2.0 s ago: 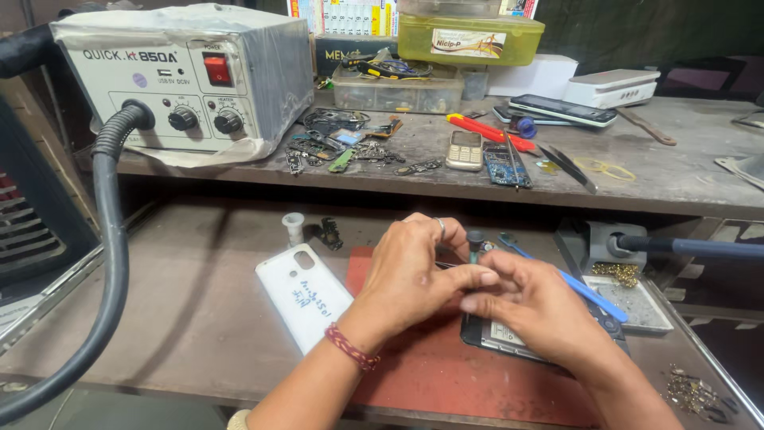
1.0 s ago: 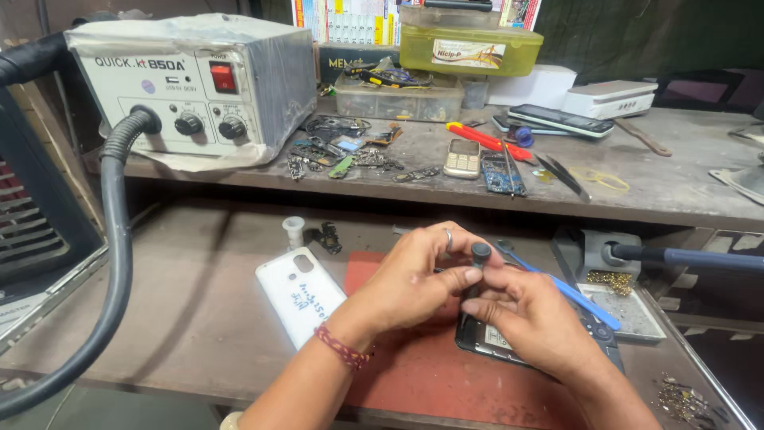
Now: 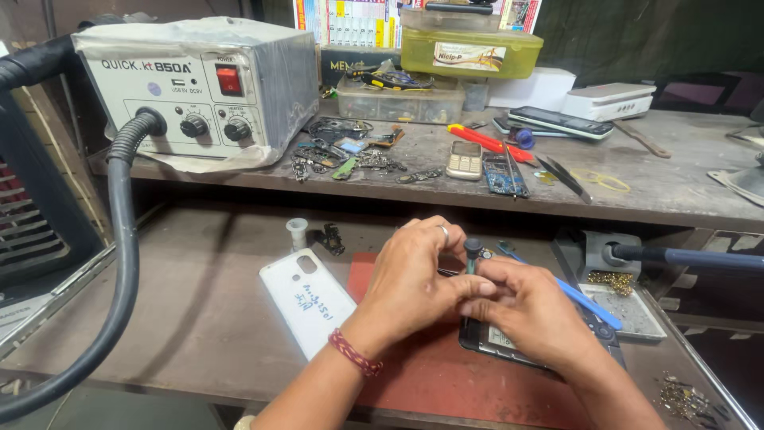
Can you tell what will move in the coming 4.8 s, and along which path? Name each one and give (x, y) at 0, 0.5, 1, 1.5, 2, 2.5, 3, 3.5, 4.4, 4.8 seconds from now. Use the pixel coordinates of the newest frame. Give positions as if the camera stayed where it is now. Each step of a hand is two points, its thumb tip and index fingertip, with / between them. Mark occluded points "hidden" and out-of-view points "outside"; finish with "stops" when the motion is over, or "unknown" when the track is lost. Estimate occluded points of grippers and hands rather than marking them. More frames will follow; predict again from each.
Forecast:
left hand: (489, 290)/(453, 262) (481, 287)/(471, 265) (496, 282)/(488, 268) (506, 308)/(465, 269) (496, 277)/(510, 272) (512, 297)/(464, 274) (481, 282)/(471, 265) (464, 274)/(476, 267) (466, 274)/(459, 260) (485, 271)/(448, 262)
right hand: (467, 311)/(479, 304) (471, 310)/(457, 281) (468, 309)/(465, 301) (470, 313)/(475, 305) (480, 306)/(465, 276) (468, 314)/(482, 313) (468, 310)/(456, 257) (472, 303)/(462, 270) (469, 298)/(462, 264) (461, 305)/(456, 297)

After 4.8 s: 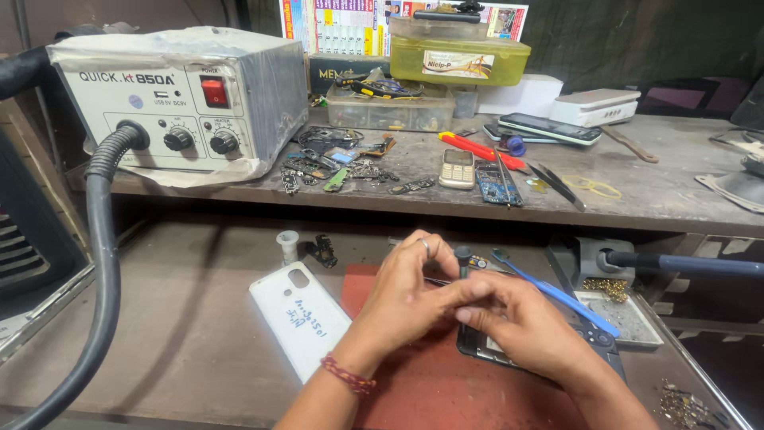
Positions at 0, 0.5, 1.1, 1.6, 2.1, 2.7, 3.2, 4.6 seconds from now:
black and teal precision screwdriver: (463, 289) (459, 287) (456, 284) (475, 275) (463, 275) (469, 280) (465, 288) (478, 284)
left hand: (484, 285)/(446, 276) (472, 293)/(443, 275) (470, 290)/(444, 276) (454, 269)/(471, 254) (462, 277)/(461, 264) (455, 274)/(464, 260) (453, 278)/(459, 265) (466, 284)/(481, 267)
right hand: (459, 318)/(455, 310) (465, 315)/(456, 293) (461, 322)/(450, 305) (468, 304)/(456, 278) (465, 301)/(452, 282) (471, 304)/(461, 286) (468, 311)/(457, 295) (470, 305)/(457, 292)

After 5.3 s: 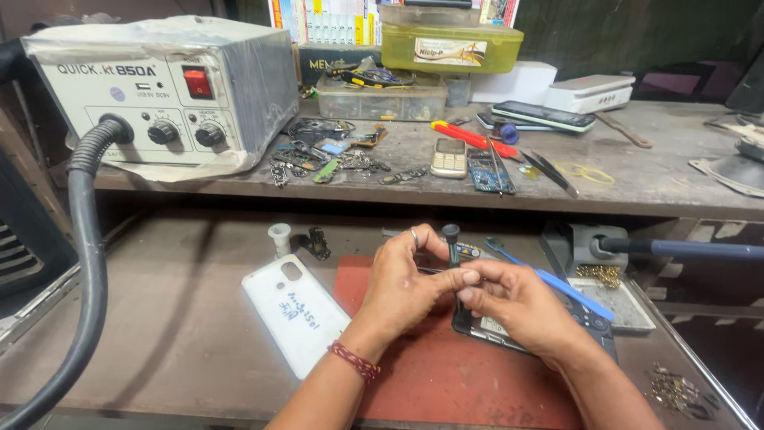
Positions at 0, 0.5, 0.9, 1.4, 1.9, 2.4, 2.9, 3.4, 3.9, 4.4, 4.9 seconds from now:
black and teal precision screwdriver: (455, 270) (461, 274) (466, 274) (452, 272) (453, 272) (429, 243) (415, 240) (396, 227) (400, 238) (413, 249) (419, 252)
black tweezers: hidden hidden hidden hidden hidden (442, 278) (444, 276) (452, 254) (461, 276) (479, 251) (476, 260)
left hand: (471, 275)/(442, 267) (474, 270)/(450, 260) (495, 275)/(466, 254) (467, 278)/(447, 268) (483, 281)/(428, 261) (434, 244)/(443, 236) (419, 235)/(428, 225) (403, 223)/(409, 215) (435, 237)/(433, 236) (414, 236)/(433, 236) (424, 242)/(441, 242)
right hand: (459, 294)/(450, 284) (469, 286)/(453, 266) (458, 298)/(450, 295) (459, 297)/(449, 271) (456, 298)/(447, 282) (473, 276)/(463, 265) (454, 281)/(458, 263) (466, 258)/(458, 255) (450, 285)/(450, 268) (472, 273)/(470, 268) (467, 287)/(462, 278)

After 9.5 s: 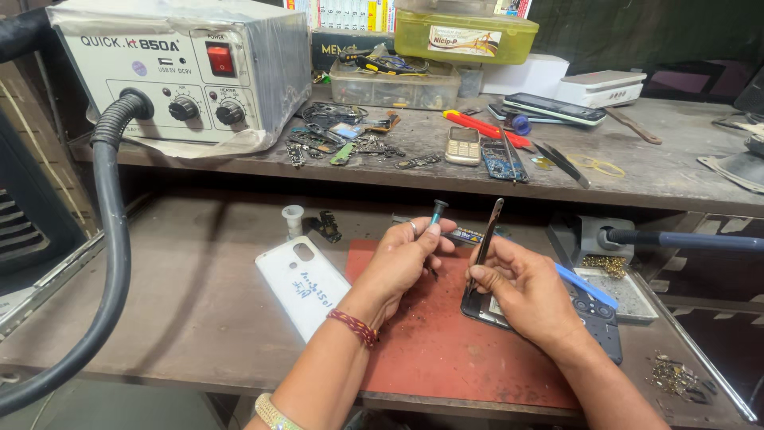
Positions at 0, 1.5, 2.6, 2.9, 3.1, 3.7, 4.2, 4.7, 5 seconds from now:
black and teal precision screwdriver: (432, 238) (433, 238) (431, 234) (431, 232) (431, 232) (410, 222) (428, 224) (459, 240) (493, 243)
black tweezers: (485, 245) (488, 253) (489, 231) (466, 232) (463, 237) (446, 238) (446, 258) (487, 259) (487, 259)
left hand: (438, 228)/(453, 230) (439, 228)/(454, 230) (437, 226)/(455, 227) (435, 224)/(453, 226) (436, 224)/(453, 226) (415, 214)/(428, 211) (437, 217)/(444, 203) (457, 229)/(462, 217) (453, 269)/(458, 264)
right hand: (471, 270)/(468, 264) (475, 276)/(472, 266) (472, 261)/(469, 252) (454, 258)/(445, 245) (452, 260)/(443, 246) (466, 259)/(462, 233) (459, 268)/(456, 251) (462, 261)/(451, 252) (493, 266)/(490, 264)

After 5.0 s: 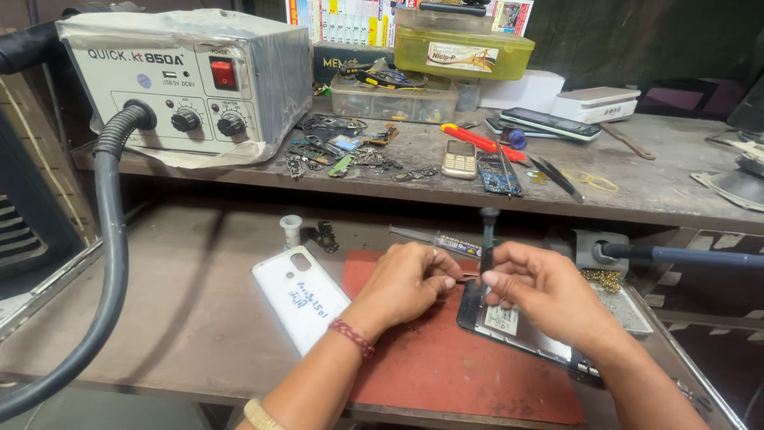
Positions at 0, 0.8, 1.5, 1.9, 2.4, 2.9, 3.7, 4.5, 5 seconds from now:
black and teal precision screwdriver: (487, 256) (504, 251) (518, 241) (516, 232) (512, 232) (514, 234) (492, 260) (484, 268) (487, 273)
left hand: (448, 282)/(453, 276) (458, 280)/(460, 276) (470, 307)/(475, 281) (460, 288)/(469, 263) (456, 292)/(464, 269) (455, 291)/(463, 268) (455, 294)/(463, 281) (451, 297)/(472, 282) (449, 298)/(472, 282)
right hand: (487, 279)/(484, 276) (503, 270)/(493, 270) (515, 260)/(505, 259) (512, 255)/(503, 254) (509, 254)/(497, 254) (509, 254)/(500, 254) (489, 283)/(485, 286) (482, 295)/(473, 288) (483, 298)/(474, 292)

